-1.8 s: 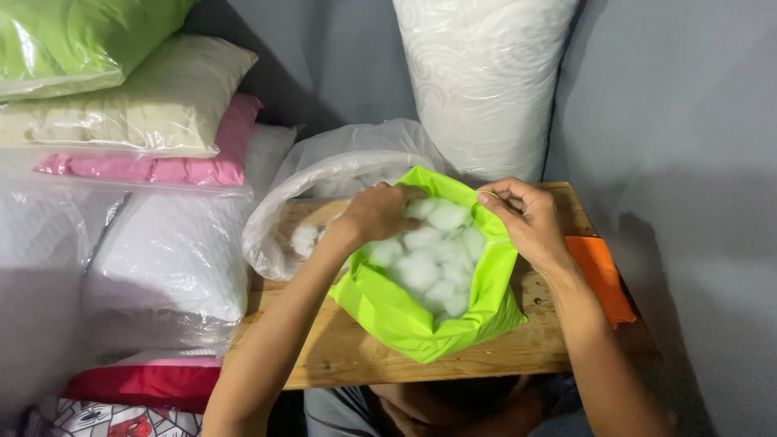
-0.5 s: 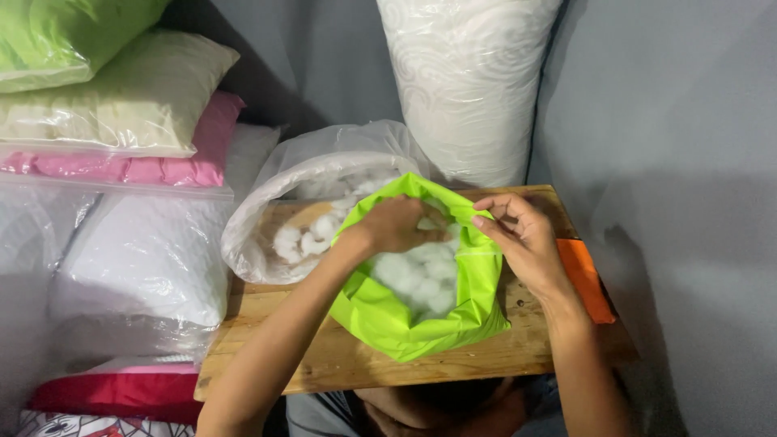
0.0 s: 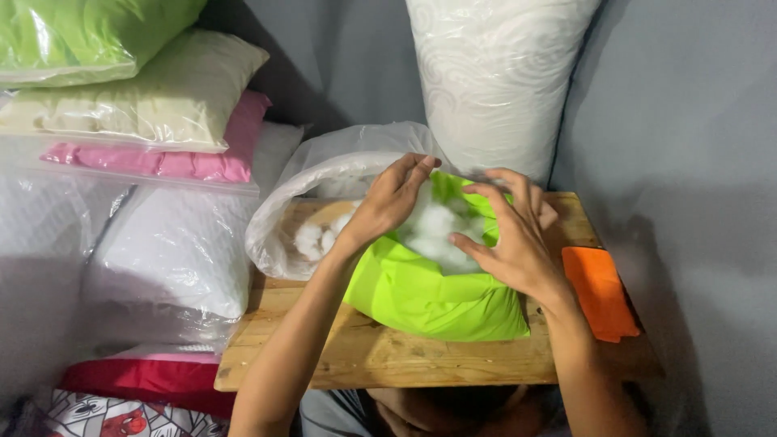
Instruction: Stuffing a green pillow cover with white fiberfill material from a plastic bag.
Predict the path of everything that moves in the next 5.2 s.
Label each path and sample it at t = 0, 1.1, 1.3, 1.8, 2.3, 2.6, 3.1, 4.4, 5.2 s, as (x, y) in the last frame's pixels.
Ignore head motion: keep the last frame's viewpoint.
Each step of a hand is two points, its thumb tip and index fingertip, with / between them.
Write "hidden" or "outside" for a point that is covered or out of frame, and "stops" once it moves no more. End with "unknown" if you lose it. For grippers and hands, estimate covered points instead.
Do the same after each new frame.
white fiberfill tuft: hidden (367, 183) (390, 184) (414, 187) (380, 179) (398, 180) (459, 169) hidden hidden
white fiberfill tuft: hidden hidden hidden hidden hidden hidden hidden (302, 225) (313, 200)
left hand: (436, 156)/(439, 165) (389, 187)/(390, 166) (381, 181)/(400, 165) (416, 199)/(408, 175) (390, 188)/(386, 160) (406, 194)/(401, 163) (404, 225)/(386, 187) (297, 239)/(287, 217) (312, 208)/(289, 185)
right hand: (451, 235)/(468, 189) (436, 201)/(438, 195) (438, 181)/(433, 163) (442, 192)/(441, 177) (463, 190)/(460, 179) (459, 193)/(446, 179) (460, 177)/(468, 163) (542, 260)/(553, 258) (316, 211)/(318, 208)

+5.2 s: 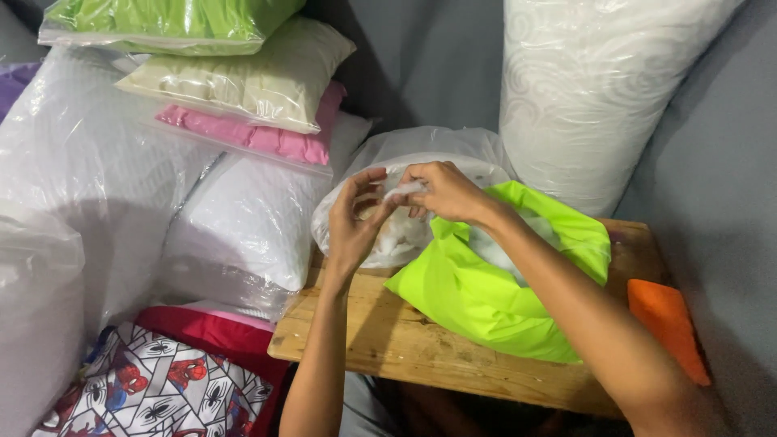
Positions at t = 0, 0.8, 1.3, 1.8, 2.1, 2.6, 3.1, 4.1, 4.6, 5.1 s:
white fiberfill tuft: (401, 191) (563, 159) (574, 161) (567, 163) (542, 172) (548, 174) (600, 182) (508, 184) hidden hidden
left hand: (402, 198)/(381, 173) (490, 214)/(487, 188) (543, 221)/(547, 199) (493, 204)/(495, 209) (502, 200)/(515, 153) (539, 175)/(543, 163) (498, 168)/(497, 154) (516, 206)/(508, 165) (402, 190)/(397, 178) (391, 214)/(385, 209)
right hand: (401, 201)/(403, 199) (550, 165)/(550, 159) (574, 173)/(578, 152) (567, 169)/(582, 154) (559, 183)/(565, 161) (544, 187)/(553, 154) (583, 196)/(583, 177) (519, 187)/(514, 177) (517, 198)/(499, 194) (494, 192)/(472, 189)

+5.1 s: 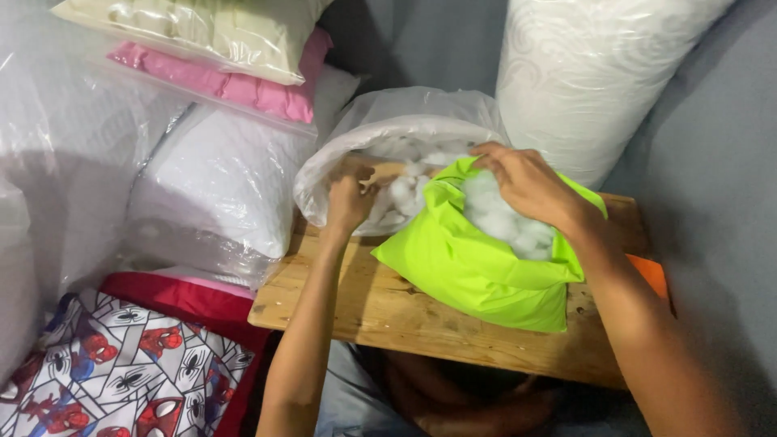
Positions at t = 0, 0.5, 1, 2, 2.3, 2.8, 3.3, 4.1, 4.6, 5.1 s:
white fiberfill tuft: hidden hidden hidden hidden (380, 178) (404, 143) hidden hidden hidden hidden
left hand: (380, 181)/(372, 175) (379, 168)/(380, 157) (390, 181)/(367, 147) (380, 186)/(379, 182) (377, 177)/(371, 165) (375, 188)/(355, 163) (364, 208)/(346, 172) (363, 190)/(355, 187) (364, 198)/(357, 193) (362, 195)/(363, 191)
right hand: (494, 160)/(470, 157) (487, 162)/(472, 146) (373, 182)/(367, 159) (468, 154)/(463, 139) (386, 206)/(374, 169) (398, 157)/(396, 142) (508, 137)/(505, 139) (475, 176)/(475, 162) (474, 185)/(469, 191) (463, 183)/(457, 182)

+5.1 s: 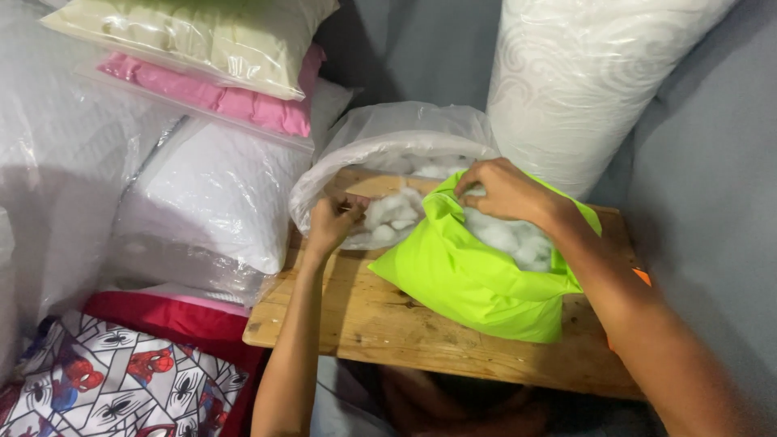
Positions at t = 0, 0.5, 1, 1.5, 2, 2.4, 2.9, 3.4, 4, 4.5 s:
white fiberfill tuft: hidden (359, 195) (363, 181) (405, 163) (476, 139) (487, 196) hidden hidden hidden hidden
white fiberfill tuft: hidden hidden hidden hidden (376, 192) (381, 193) (388, 178) (338, 139) (505, 183) (559, 194)
left hand: (362, 209)/(362, 205) (359, 203)/(354, 197) (369, 194)/(352, 166) (389, 194)/(368, 162) (374, 199)/(368, 191) (376, 195)/(371, 186) (382, 178)/(374, 167) (333, 149)/(331, 149) (498, 189)/(488, 179) (540, 189)/(529, 174)
right hand: (465, 198)/(459, 197) (392, 193)/(384, 182) (365, 192)/(358, 168) (414, 160)/(412, 150) (482, 150)/(485, 131) (498, 193)/(486, 184) (465, 183)/(463, 172) (441, 174)/(439, 155) (566, 178)/(565, 154) (565, 192)/(573, 174)

